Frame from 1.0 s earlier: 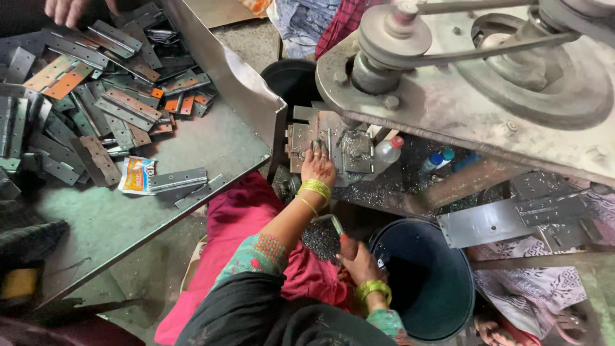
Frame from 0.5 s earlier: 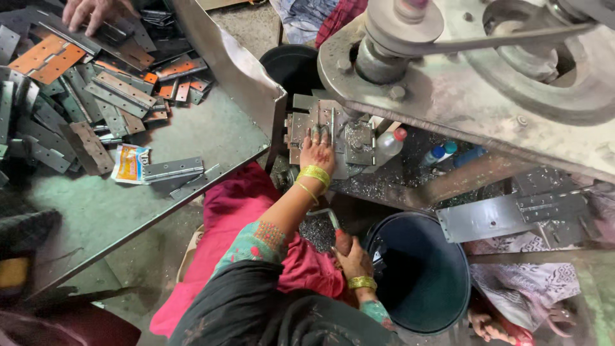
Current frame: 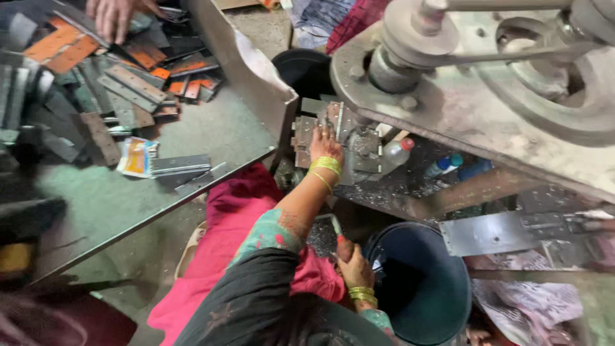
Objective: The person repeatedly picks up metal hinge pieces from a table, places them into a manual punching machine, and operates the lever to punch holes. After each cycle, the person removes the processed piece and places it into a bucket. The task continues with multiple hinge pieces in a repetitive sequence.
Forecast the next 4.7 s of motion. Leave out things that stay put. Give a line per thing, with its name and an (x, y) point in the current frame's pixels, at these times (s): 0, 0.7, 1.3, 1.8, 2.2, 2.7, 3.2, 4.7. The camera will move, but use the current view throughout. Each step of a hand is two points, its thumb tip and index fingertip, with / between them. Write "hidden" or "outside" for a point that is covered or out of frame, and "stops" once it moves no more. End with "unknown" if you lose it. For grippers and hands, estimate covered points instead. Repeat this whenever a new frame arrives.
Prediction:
metal lever with red cloth-wrapped handle: (340, 235) (355, 208) (355, 212) (359, 215) (333, 204) hidden hidden hidden
gray steel hinge: (332, 119) (183, 164) (177, 167) stops
rusty brown hinge: (100, 139) (100, 139) (100, 139) (102, 142) (108, 141) (105, 141) (106, 140) (118, 157)
orange and gray hinge: (134, 86) (134, 86) (134, 86) (134, 86) (134, 86) (134, 86) (145, 78) (142, 153)
left hand: (338, 147)/(332, 138) (177, 170)/(157, 147) (118, 163)/(87, 148) (124, 170)/(94, 155) (138, 168)/(99, 155) (131, 167)/(101, 156) (123, 168)/(104, 158) (133, 174)/(132, 163)
right hand: (333, 257)/(352, 247) (382, 211)/(392, 205) (386, 220)/(393, 216) (392, 223)/(401, 220) (235, 178)/(241, 149) (148, 133)/(152, 88) (183, 100)/(179, 90) (151, 92)/(150, 64)

